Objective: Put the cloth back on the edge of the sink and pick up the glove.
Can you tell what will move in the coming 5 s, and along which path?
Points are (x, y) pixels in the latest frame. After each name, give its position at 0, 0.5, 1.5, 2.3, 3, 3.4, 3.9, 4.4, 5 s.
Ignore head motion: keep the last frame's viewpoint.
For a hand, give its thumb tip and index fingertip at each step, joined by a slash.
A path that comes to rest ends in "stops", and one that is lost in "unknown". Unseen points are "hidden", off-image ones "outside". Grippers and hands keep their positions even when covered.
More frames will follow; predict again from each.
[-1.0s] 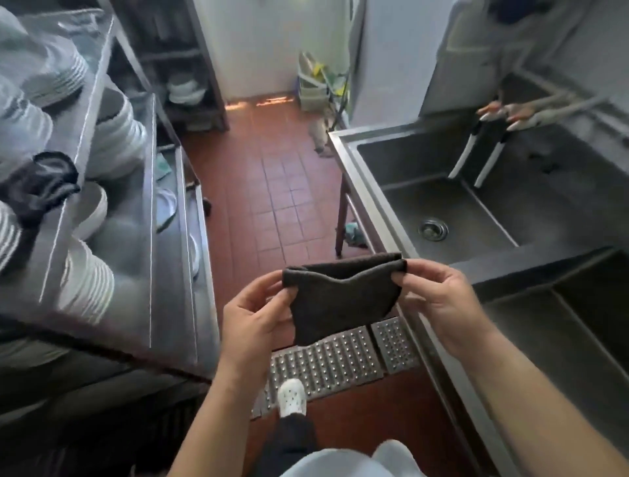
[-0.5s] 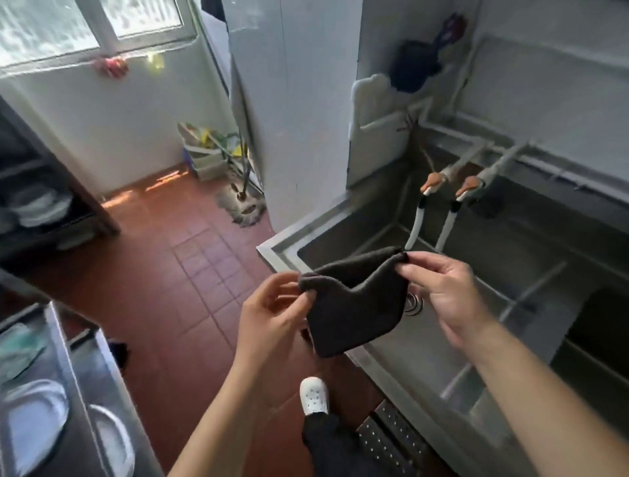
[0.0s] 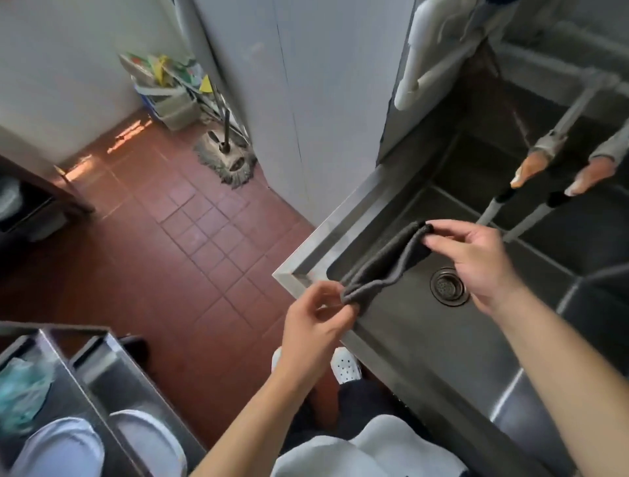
dark gray cloth: (387, 268) (309, 272) hidden hidden hidden hidden hidden hidden hidden
left hand: (354, 311)/(350, 299) (264, 271)/(259, 267) outside outside unknown
right hand: (422, 239)/(418, 224) (306, 226)/(308, 223) outside unknown

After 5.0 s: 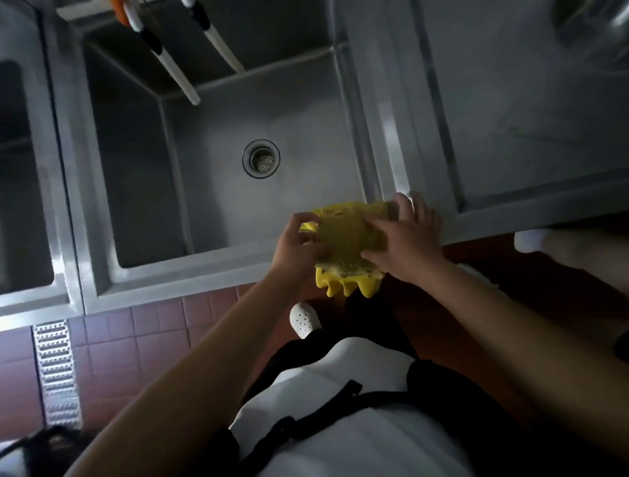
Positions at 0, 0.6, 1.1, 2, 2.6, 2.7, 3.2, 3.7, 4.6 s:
yellow rubber gloves bundled with a yellow scrub cloth: (348, 244) (217, 295) outside outside outside outside outside outside outside
left hand: (326, 250)/(322, 226) (182, 325)/(164, 296) outside outside outside outside outside outside outside
right hand: (358, 253)/(362, 216) (230, 316)/(234, 294) outside outside outside outside outside outside outside

